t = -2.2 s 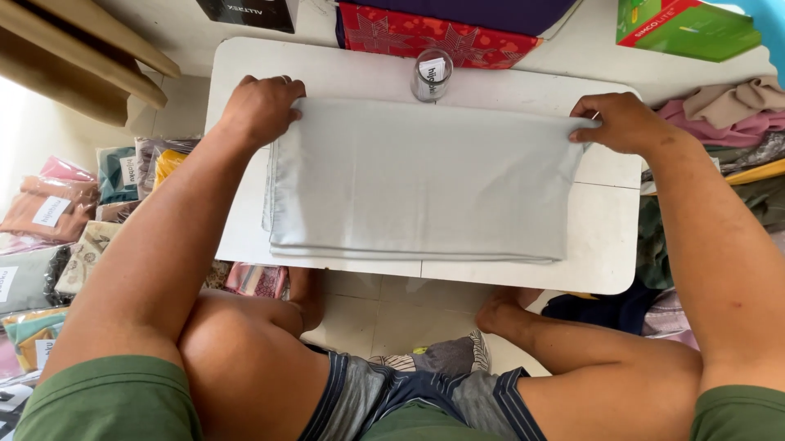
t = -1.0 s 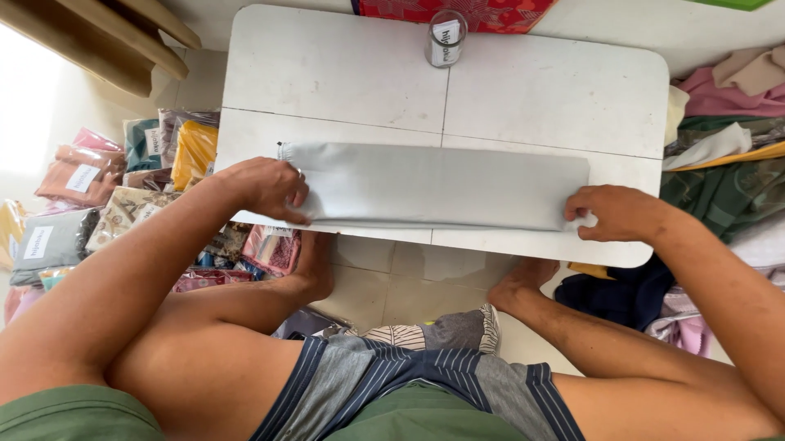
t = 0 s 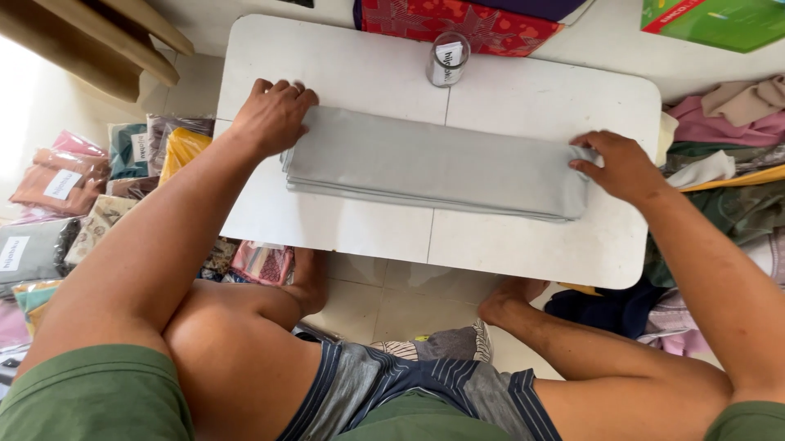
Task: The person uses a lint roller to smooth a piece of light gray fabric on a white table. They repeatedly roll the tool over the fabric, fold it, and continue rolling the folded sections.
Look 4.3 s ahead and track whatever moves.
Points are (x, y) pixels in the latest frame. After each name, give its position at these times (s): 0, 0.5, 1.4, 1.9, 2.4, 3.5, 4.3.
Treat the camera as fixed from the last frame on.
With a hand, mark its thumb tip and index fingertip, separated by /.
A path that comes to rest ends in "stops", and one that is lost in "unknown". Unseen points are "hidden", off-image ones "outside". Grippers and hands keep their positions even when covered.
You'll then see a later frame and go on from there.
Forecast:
light gray fabric: (435, 164) (436, 162) (446, 163) (467, 154) (470, 157) (469, 159) (494, 159)
left hand: (301, 126)/(311, 97) (321, 175)/(327, 139) (583, 153)/(573, 145) (594, 143)/(583, 137) (600, 152)/(589, 143) (604, 179)/(604, 181) (619, 170)/(623, 155)
right hand: (576, 166)/(576, 144) (562, 197)/(583, 212) (563, 203)/(571, 193) (568, 205)/(577, 197) (570, 213)/(578, 210) (574, 218)/(577, 215) (575, 226)/(579, 225)

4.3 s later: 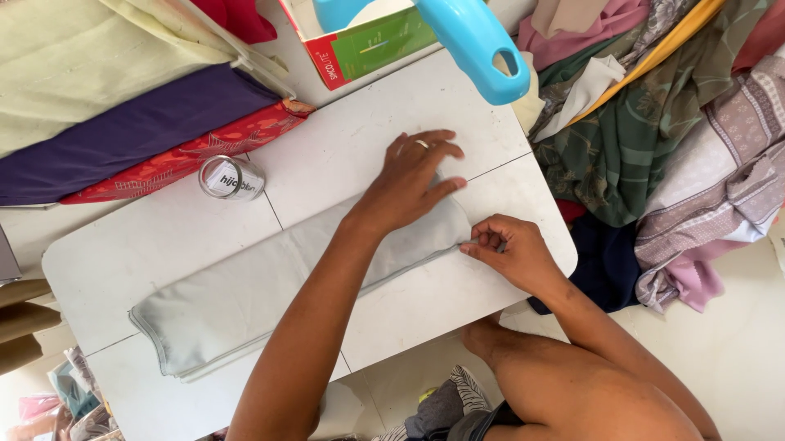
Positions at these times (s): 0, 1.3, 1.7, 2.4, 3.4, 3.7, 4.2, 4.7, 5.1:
light gray fabric: (300, 272) (307, 288) (315, 328) (288, 386) (326, 236) (336, 216) (297, 220) (305, 225) (281, 244)
blue lint roller: (456, 18) (456, 18) (456, 18) outside (427, 222) (335, 235) (394, 154) (382, 184) (355, 215)
left hand: (462, 181)/(461, 157) (259, 299)/(220, 254) (232, 331)/(194, 303) outside/(99, 408) (235, 288)/(226, 264) (262, 280)/(241, 263) (267, 290)/(192, 269) (273, 298)/(200, 274) (233, 309)/(186, 291)
right hand: (467, 249)/(473, 242) (392, 263)/(411, 193) (414, 287)/(431, 218) outside (485, 199)/(467, 182) (397, 206)/(372, 187) (440, 118)/(427, 102) (429, 149)/(405, 133) (406, 178)/(377, 166)

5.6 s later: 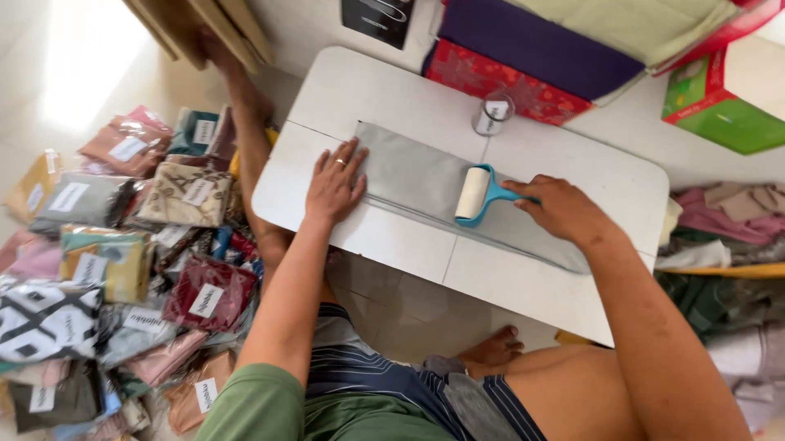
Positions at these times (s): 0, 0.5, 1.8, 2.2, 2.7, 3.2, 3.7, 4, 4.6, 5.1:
light gray fabric: (451, 190) (456, 192) (459, 198) (489, 181) (492, 186) (465, 204) (467, 205) (455, 203) (455, 191) (452, 197)
blue lint roller: (489, 192) (570, 220) (529, 218) (399, 183) (395, 179) (413, 154) (405, 156) (418, 161) (554, 216) (602, 227)
left hand: (364, 179)/(367, 151) (346, 178)/(353, 152) (349, 171)/(343, 148) (344, 172)/(345, 151) (345, 164)/(346, 148) (343, 168)/(348, 144) (341, 172)/(356, 154) (348, 170)/(348, 150) (345, 163)/(350, 147) (342, 161)/(347, 148)
right hand: (520, 204)/(504, 187) (598, 238)/(590, 214) (558, 227)/(547, 212) (418, 193)/(406, 176) (410, 183)/(399, 168) (433, 160)/(421, 145) (420, 158)/(407, 144) (444, 170)/(427, 152) (583, 230)/(570, 210) (629, 243)/(618, 223)

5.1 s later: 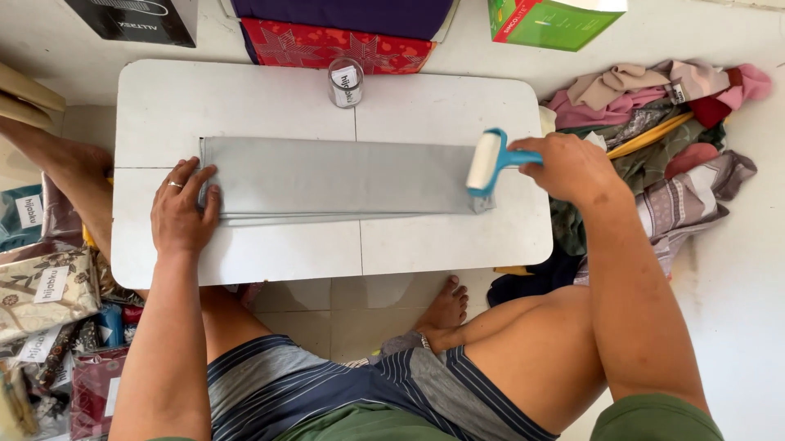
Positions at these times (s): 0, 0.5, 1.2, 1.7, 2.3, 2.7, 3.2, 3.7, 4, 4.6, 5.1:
light gray fabric: (350, 180) (348, 181) (347, 180) (349, 179) (371, 183) (371, 183) (371, 183) (371, 183) (371, 183) (391, 185) (375, 183)
blue lint roller: (500, 159) (472, 156) (470, 158) (475, 159) (439, 179) (420, 185) (378, 182) (336, 180) (334, 179) (231, 185) (238, 158)
left hand: (212, 189)/(212, 171) (211, 188)/(213, 170) (209, 189)/(210, 171) (215, 187)/(193, 160) (267, 206)/(256, 179) (243, 280)/(239, 264) (248, 186)/(248, 175) (246, 175)/(228, 144) (231, 182)/(232, 156) (209, 185)/(213, 173) (218, 187)/(206, 171)
right hand: (526, 169)/(511, 151) (500, 163)/(501, 153) (501, 161)/(502, 152) (504, 159)/(504, 148) (464, 183)/(447, 166) (439, 177)/(424, 168) (402, 183)/(384, 165) (359, 182)/(341, 162) (354, 174)/(337, 162) (260, 185)/(235, 173) (273, 161)/(245, 146)

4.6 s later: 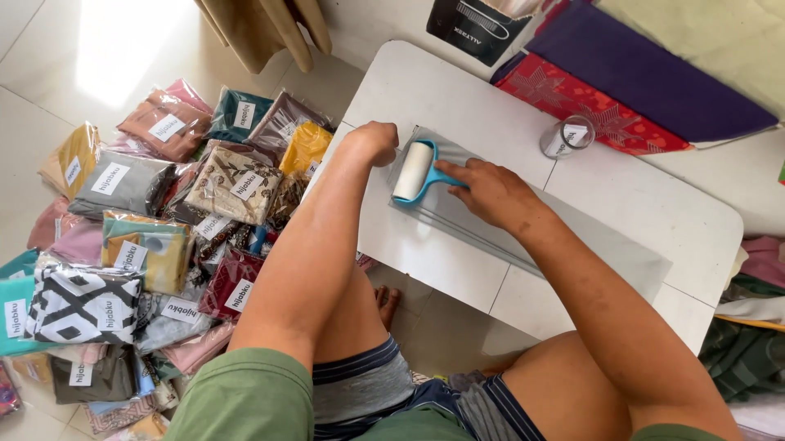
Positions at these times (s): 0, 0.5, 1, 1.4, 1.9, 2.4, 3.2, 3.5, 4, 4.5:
light gray fabric: (521, 240) (510, 231) (499, 210) (490, 207) (495, 218) (497, 221) (541, 201) (573, 164) (496, 225) (489, 231)
blue lint roller: (429, 174) (445, 155) (605, 228) (719, 282) outside stops
left hand: (386, 156)/(391, 148) (396, 163)/(391, 144) (379, 171)/(382, 149) (383, 146)/(391, 107) (436, 156)/(452, 130) (425, 162)/(436, 145) (428, 161)/(426, 139) (445, 102)/(459, 103) (381, 217)/(388, 196) (410, 172)/(427, 152)
right hand: (455, 188)/(437, 166) (472, 174)/(456, 148) (635, 251)/(623, 224) (756, 325)/(754, 282) outside (644, 238)/(654, 212) (728, 269)/(734, 257) (766, 273)/(770, 254) (602, 328)/(608, 308) (626, 277)/(628, 265)

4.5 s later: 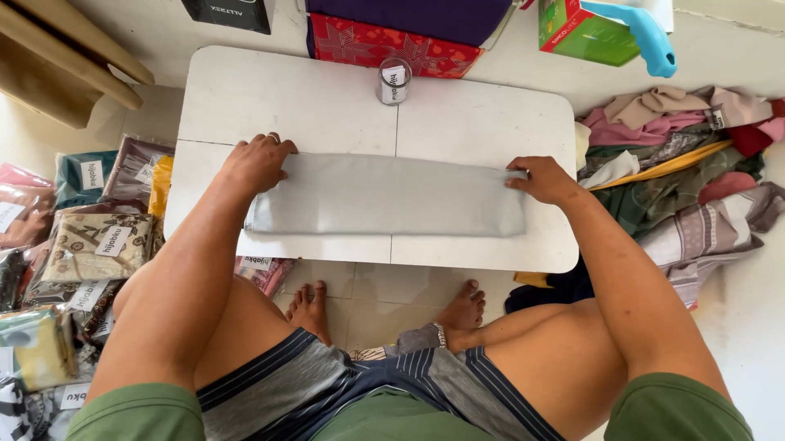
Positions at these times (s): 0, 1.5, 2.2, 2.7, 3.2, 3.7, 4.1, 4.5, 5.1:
light gray fabric: (392, 196) (402, 176) (399, 173) (398, 173) (399, 173) (395, 178) (394, 171) (403, 167) (393, 158)
blue lint roller: (635, 22) (635, 22) (447, 164) (538, 183) (540, 179) (572, 177) (543, 195) (493, 189) (366, 180)
left hand: (281, 175)/(289, 151) (300, 182)/(304, 162) (298, 180)/(300, 160) (300, 178)/(301, 158) (300, 180)/(301, 160) (297, 185)/(297, 164) (294, 199)/(291, 190) (291, 189)/(278, 185) (273, 196)/(264, 196)
right hand: (509, 183)/(508, 172) (613, 49)/(714, 3) (487, 170)/(460, 155) (561, 189)/(548, 173) (563, 186)/(549, 169) (604, 192)/(588, 169) (568, 203)/(554, 184) (513, 195)/(501, 181) (381, 180)/(369, 173)

